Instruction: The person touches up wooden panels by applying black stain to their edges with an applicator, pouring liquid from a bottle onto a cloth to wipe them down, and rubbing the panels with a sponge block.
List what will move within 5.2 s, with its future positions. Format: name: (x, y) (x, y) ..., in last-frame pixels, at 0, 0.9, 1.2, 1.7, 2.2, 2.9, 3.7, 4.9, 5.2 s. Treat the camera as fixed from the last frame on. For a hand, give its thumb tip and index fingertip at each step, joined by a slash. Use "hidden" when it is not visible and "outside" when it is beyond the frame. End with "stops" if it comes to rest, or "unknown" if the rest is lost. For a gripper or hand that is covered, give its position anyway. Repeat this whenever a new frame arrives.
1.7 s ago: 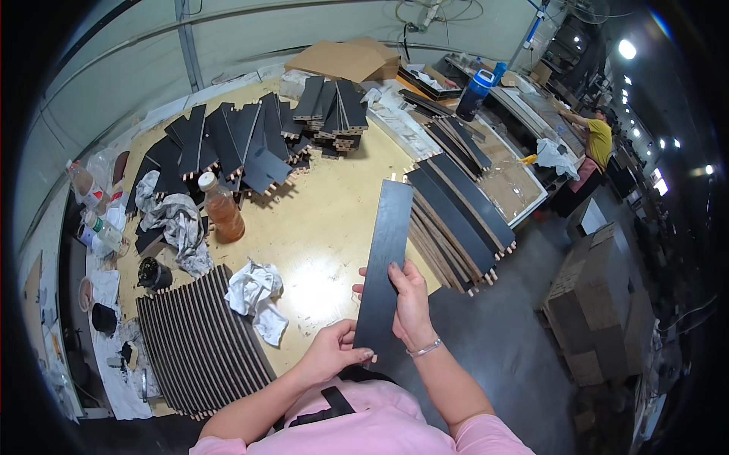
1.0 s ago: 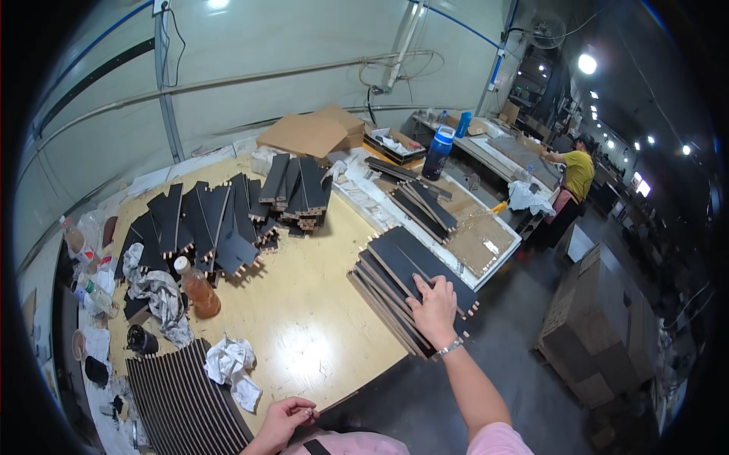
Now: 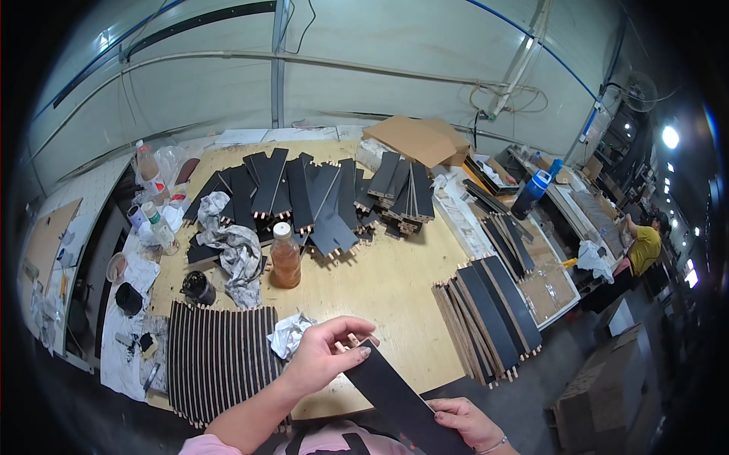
black wooden panel with dowels: (404, 407) (390, 419) (387, 420) (438, 377) (381, 343) (343, 346) (332, 348) (389, 351) (350, 371)
yellow and black sponge block: (148, 345) (148, 345) (148, 345) (148, 345) (148, 345) (148, 345) (211, 357) (334, 418) (314, 402)
left hand: (365, 351)/(371, 329) (338, 350)/(351, 358) (345, 367)/(354, 360) (356, 404)/(342, 385) (354, 418)/(330, 401) (229, 393)/(223, 382) (209, 374)/(194, 350) (327, 432)/(333, 410) (312, 413)/(317, 397)
right hand: (433, 428)/(415, 423) (420, 431)/(400, 425) (419, 433)/(398, 431) (453, 357)/(421, 342) (389, 331)/(374, 332) (329, 341)/(324, 334) (322, 343)/(318, 336) (385, 347)/(389, 327) (341, 377)/(340, 355)

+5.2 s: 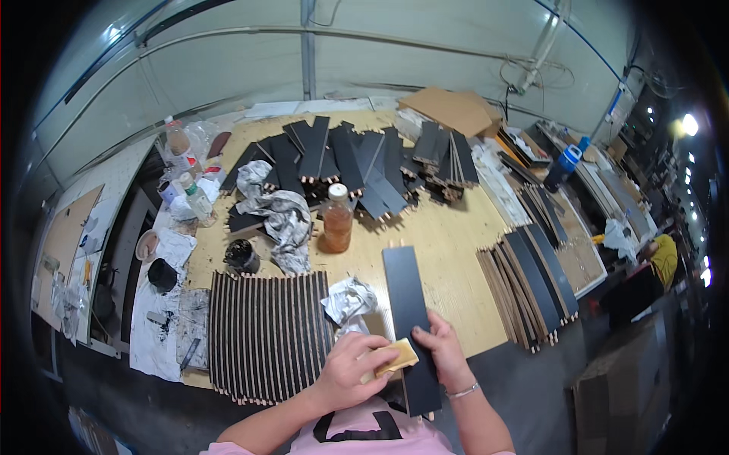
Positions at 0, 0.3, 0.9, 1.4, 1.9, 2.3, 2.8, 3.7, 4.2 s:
black wooden panel with dowels: (411, 330) (376, 352) (380, 351) (533, 293) (558, 279) (555, 278) (547, 275) stops
black wooden panel with dowels: (330, 332) (330, 332) (330, 332) (330, 332) (330, 332) (330, 332) (330, 332) (403, 341) (434, 341)
yellow and black sponge block: (395, 357) (282, 277) (187, 316) (182, 311) (189, 319) stops
crumpled white cloth: (349, 304) (349, 304) (349, 304) (349, 304) (344, 312) (354, 312) (286, 320) (391, 306) (425, 318)
left hand: (384, 372)/(394, 353) (285, 294)/(279, 271) (175, 316)/(184, 323) (174, 305)/(164, 302) (378, 318)/(377, 297) (367, 320)/(370, 304) (275, 319)/(271, 295) (390, 320)/(406, 307) (421, 317)/(437, 301)
right hand: (411, 333)/(408, 312) (377, 365)/(370, 342) (380, 370)/(380, 340) (523, 314)/(544, 286) (546, 275)/(551, 259) (536, 275)/(552, 250) (372, 354)/(377, 345) (418, 358)/(397, 366) (451, 361)/(425, 367)

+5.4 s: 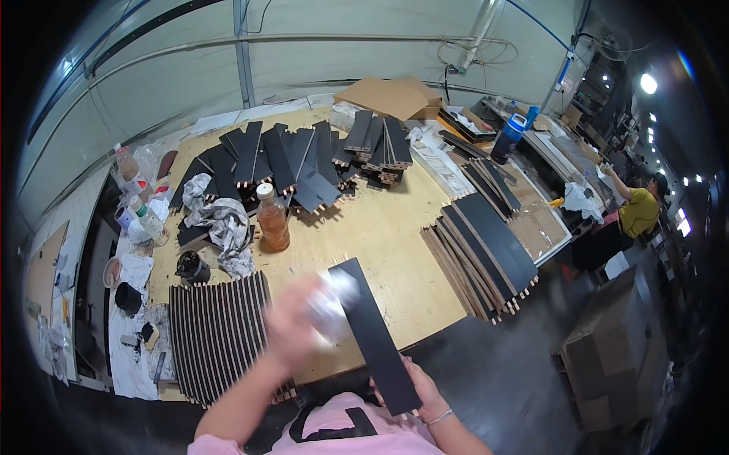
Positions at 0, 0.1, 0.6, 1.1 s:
black wooden panel with dowels: (374, 336) (366, 333) (374, 338) (352, 311)
crumpled white cloth: (330, 304) (401, 368) (296, 306) (317, 300)
left hand: (317, 307)/(321, 284) (393, 390)/(409, 373) (303, 288)/(305, 279) (322, 284)/(324, 276)
right hand: (405, 361)/(376, 367) (405, 358)/(387, 353) (417, 368)/(379, 373) (387, 331)/(353, 332)

